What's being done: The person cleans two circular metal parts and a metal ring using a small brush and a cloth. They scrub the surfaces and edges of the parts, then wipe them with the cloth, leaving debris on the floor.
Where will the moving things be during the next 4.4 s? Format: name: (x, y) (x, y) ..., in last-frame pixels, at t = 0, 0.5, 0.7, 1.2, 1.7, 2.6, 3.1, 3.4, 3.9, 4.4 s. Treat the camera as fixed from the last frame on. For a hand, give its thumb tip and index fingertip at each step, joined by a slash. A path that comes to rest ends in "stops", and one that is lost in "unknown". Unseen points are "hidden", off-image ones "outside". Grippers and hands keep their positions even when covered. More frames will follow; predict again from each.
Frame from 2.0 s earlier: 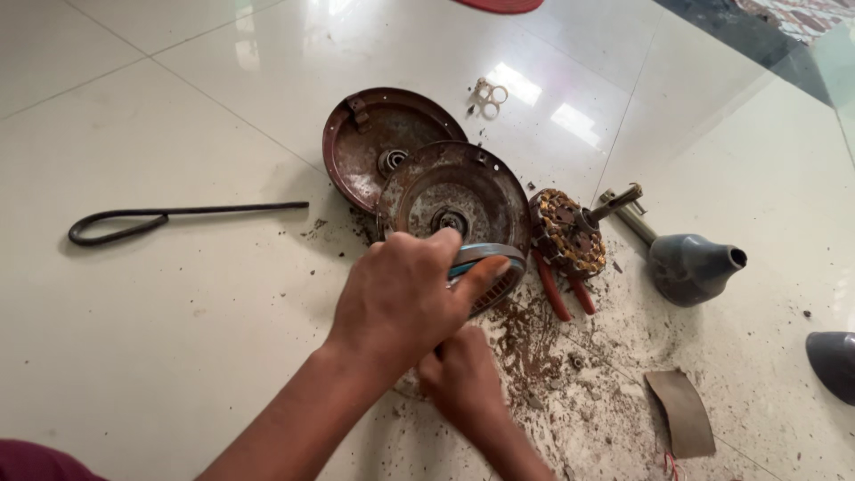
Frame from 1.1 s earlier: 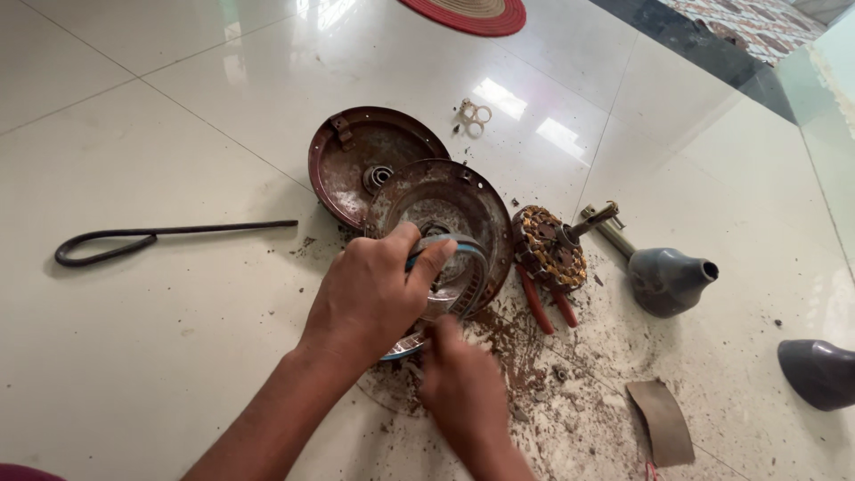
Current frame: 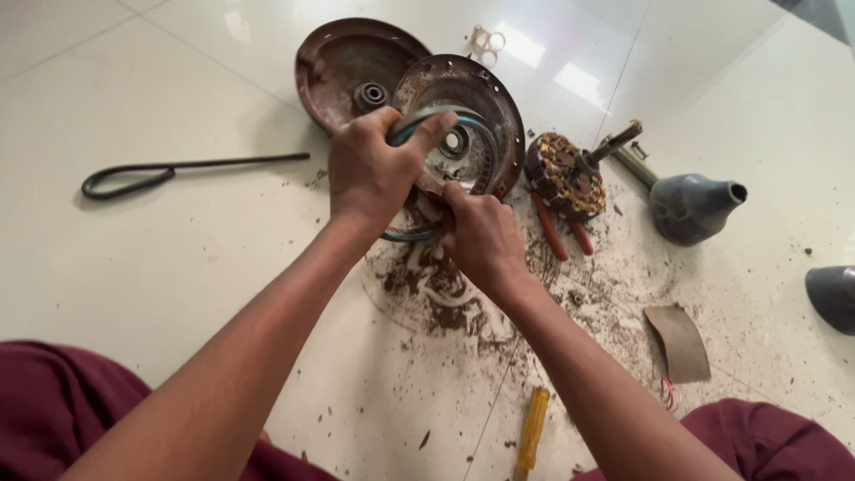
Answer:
metal ring with blue edge: (434, 174) (449, 163) (452, 156) (470, 165) (468, 170) (461, 158) (446, 159) (445, 160) (456, 162) (459, 160)
reddish-brown sandpaper piece: (427, 207) (457, 157) hidden hidden hidden (451, 216) (457, 217) (488, 225) (543, 239) (543, 239)
yellow-handled screwdriver: (532, 434) (532, 434) hidden hidden hidden hidden hidden hidden hidden (471, 222)
left hand: (446, 118)/(413, 155) (462, 115)/(421, 164) (464, 122)/(418, 168) (471, 136)/(426, 183) (454, 140)/(437, 191) (456, 120)/(434, 182) (439, 108)/(418, 176) (435, 106)/(409, 171) (453, 120)/(422, 180) (454, 112)/(426, 178)
right hand: (450, 214)/(455, 210) (448, 205)/(450, 204) (428, 201)/(423, 191) (425, 205)/(430, 209) (451, 211)/(452, 211) (462, 223)/(457, 228) (460, 223)/(460, 227) (506, 272)/(507, 254) (541, 311)/(533, 296) (469, 247)/(464, 228)

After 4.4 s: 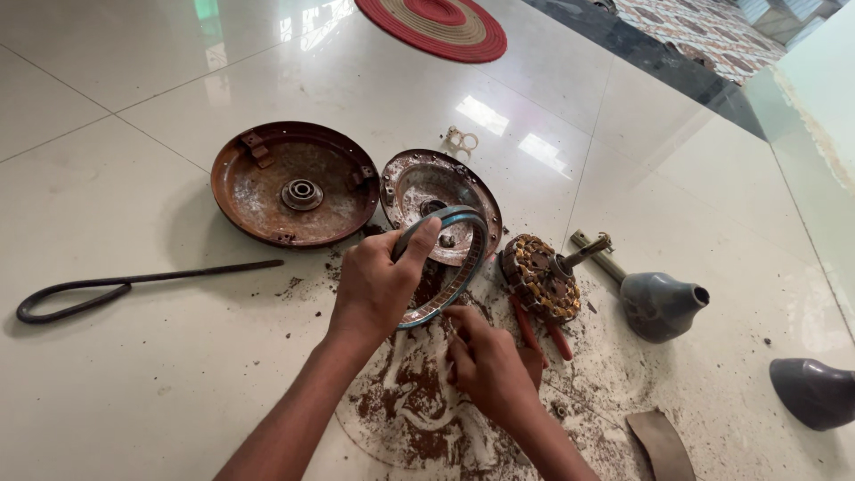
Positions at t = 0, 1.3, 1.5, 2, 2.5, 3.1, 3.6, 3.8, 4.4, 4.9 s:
metal ring with blue edge: (438, 267) (454, 262) (453, 257) (459, 261) (450, 264) stops
yellow-handled screwdriver: (450, 327) hidden hidden (460, 325) (446, 312) (460, 309) (447, 325) (435, 328) (448, 315) (453, 317)
left hand: (433, 223)/(405, 283) (461, 253)/(454, 301) (458, 249)/(446, 303) (458, 245)/(451, 295) (451, 232)/(428, 290) (443, 226)/(423, 285) (447, 228)/(430, 286) (449, 229)/(433, 284) (451, 229)/(423, 283) (449, 225)/(422, 277)
right hand: (447, 344)/(441, 322) (437, 331)/(429, 331) (439, 335)/(439, 327) (460, 329)/(463, 321) (453, 318)/(459, 338) (464, 323)/(472, 346) (455, 328)/(467, 344) (445, 332)/(456, 348) (449, 323)/(456, 338) (452, 323)/(462, 346)

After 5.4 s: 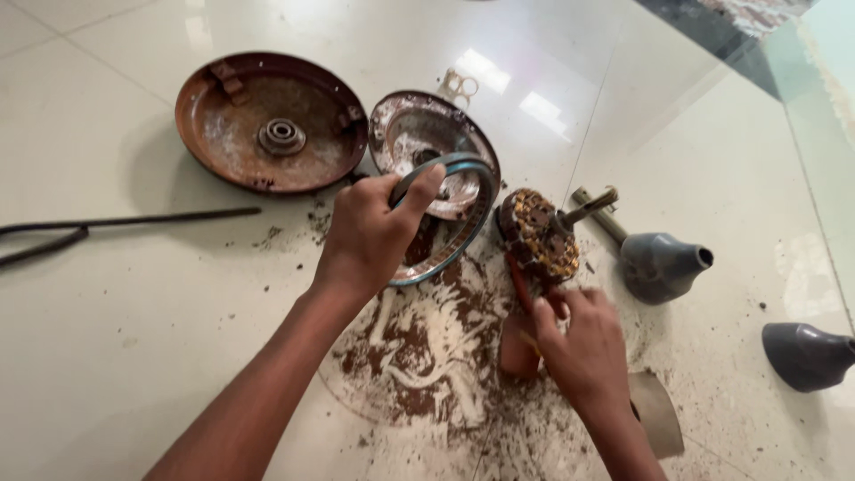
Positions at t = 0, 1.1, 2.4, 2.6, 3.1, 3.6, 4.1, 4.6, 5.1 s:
metal ring with blue edge: (438, 219) (445, 216) (464, 222) (469, 223) (479, 219) (481, 236) (443, 228) (465, 239) (451, 241)
reddish-brown sandpaper piece: (518, 347) (460, 238) hidden hidden hidden hidden hidden hidden hidden
left hand: (434, 175)/(395, 235) (446, 179)/(429, 236) (473, 211)/(458, 258) (466, 220)/(448, 265) (454, 225)/(456, 227) (502, 233)/(440, 263) (419, 198)/(403, 263) (422, 208)/(409, 274) (400, 212)/(392, 238)
right hand: (536, 302)/(546, 298) (460, 262)/(458, 259) (436, 278)/(446, 288) (451, 272)/(446, 277) (429, 276)/(439, 254) (435, 278)/(436, 264) (442, 272)/(437, 257) (426, 275)/(435, 286) (444, 271)/(444, 262)

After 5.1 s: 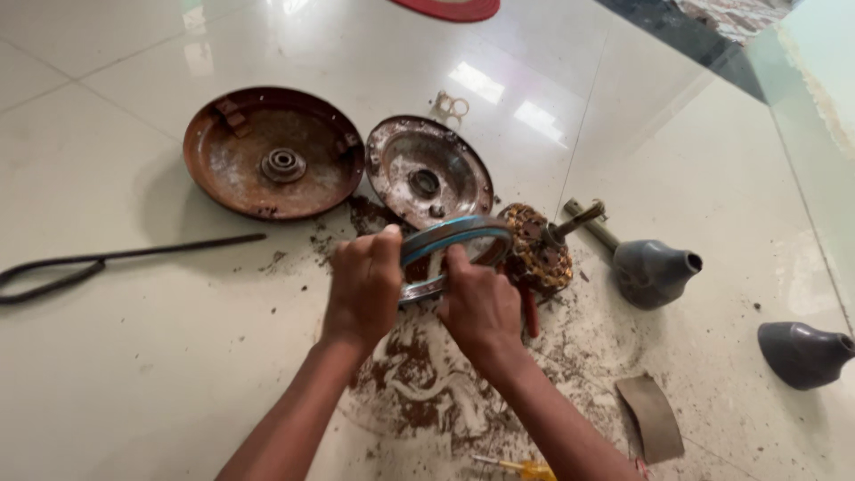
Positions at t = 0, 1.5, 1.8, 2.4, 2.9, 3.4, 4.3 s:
metal ring with blue edge: (448, 258) (461, 260) (463, 259) (458, 256) (459, 256) (459, 256) (455, 240)
left hand: (398, 232)/(392, 257) (400, 235)/(401, 284) (404, 237)/(400, 280) (411, 255)/(405, 251) (410, 254)/(404, 261) (411, 248)/(406, 253) (444, 232)/(430, 242)
right hand: (444, 285)/(443, 276) (449, 288)/(447, 281) (446, 290)/(448, 292) (428, 285)/(423, 261) (421, 279)/(426, 279) (441, 287)/(436, 284) (410, 286)/(412, 290)

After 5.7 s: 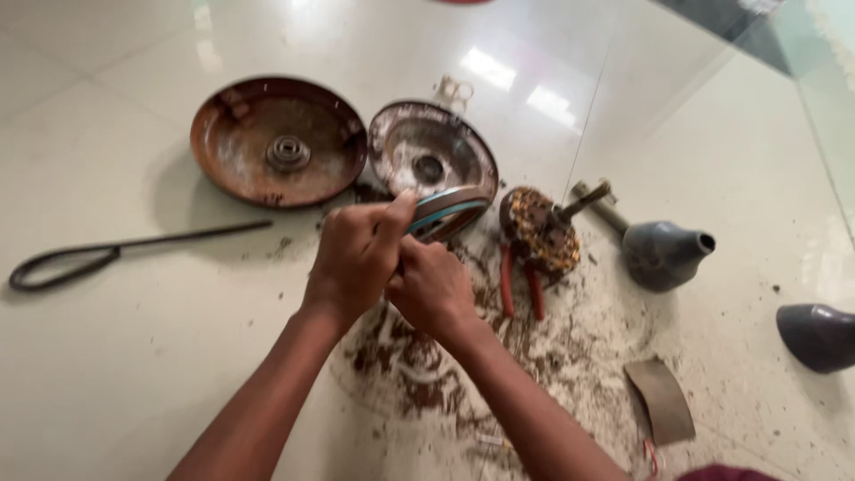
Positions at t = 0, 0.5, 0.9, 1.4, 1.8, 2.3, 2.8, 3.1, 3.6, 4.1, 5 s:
metal ring with blue edge: (436, 220) (434, 223) (423, 220) (429, 219) (427, 221) (447, 224) (431, 222) (435, 223) (448, 222) (455, 219) (463, 234)
left hand: (409, 196)/(386, 256) (382, 189)/(371, 243) (368, 197)/(378, 245) (370, 194)/(371, 248) (387, 200)/(380, 207) (394, 203)/(390, 235) (385, 213)/(383, 211) (382, 205)/(384, 243) (392, 208)/(389, 233) (415, 202)/(413, 229) (413, 211)/(398, 238)
right hand: (401, 257)/(403, 256) (410, 255)/(409, 259) (400, 264)/(398, 259) (387, 246)/(396, 268) (393, 258)/(396, 247) (429, 250)/(433, 239) (423, 260)/(419, 258) (416, 266)/(416, 256) (427, 276)/(426, 252) (456, 254)/(454, 240) (415, 258)/(425, 263)

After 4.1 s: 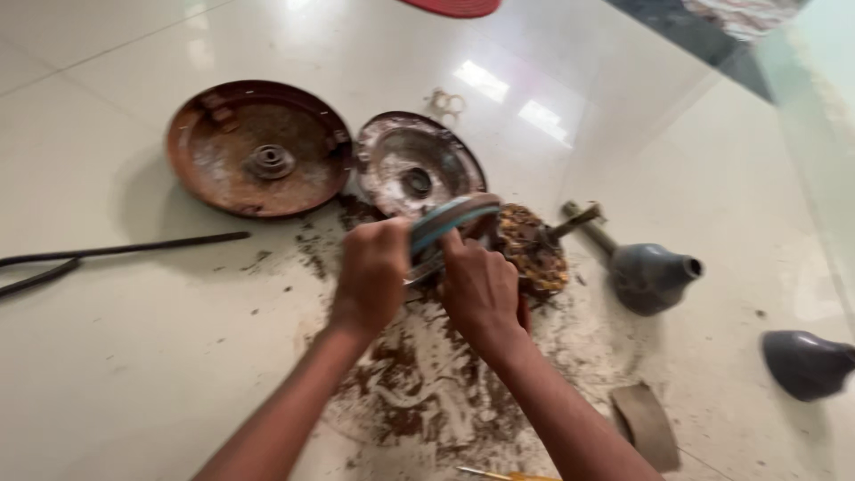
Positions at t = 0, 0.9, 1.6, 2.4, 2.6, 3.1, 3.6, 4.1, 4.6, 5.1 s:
metal ring with blue edge: (444, 237) (451, 251) (449, 242) (429, 257) (416, 253) (433, 259) (428, 253) (443, 259) (439, 258) (433, 250)
left hand: (402, 218)/(399, 245) (401, 225)/(384, 253) (449, 213)/(467, 195) (359, 238)/(369, 285) (363, 242)/(358, 258) (375, 257)/(372, 256) (359, 238)/(366, 274) (374, 250)/(363, 264) (372, 251)/(377, 259) (367, 251)/(359, 267)
right hand: (443, 270)/(442, 256) (401, 273)/(411, 279) (410, 297)/(413, 309) (419, 287)/(416, 272) (390, 293)/(391, 286) (385, 267)/(395, 276) (397, 270)/(390, 273) (402, 285)/(406, 285) (403, 285)/(405, 278) (412, 282)/(409, 280)

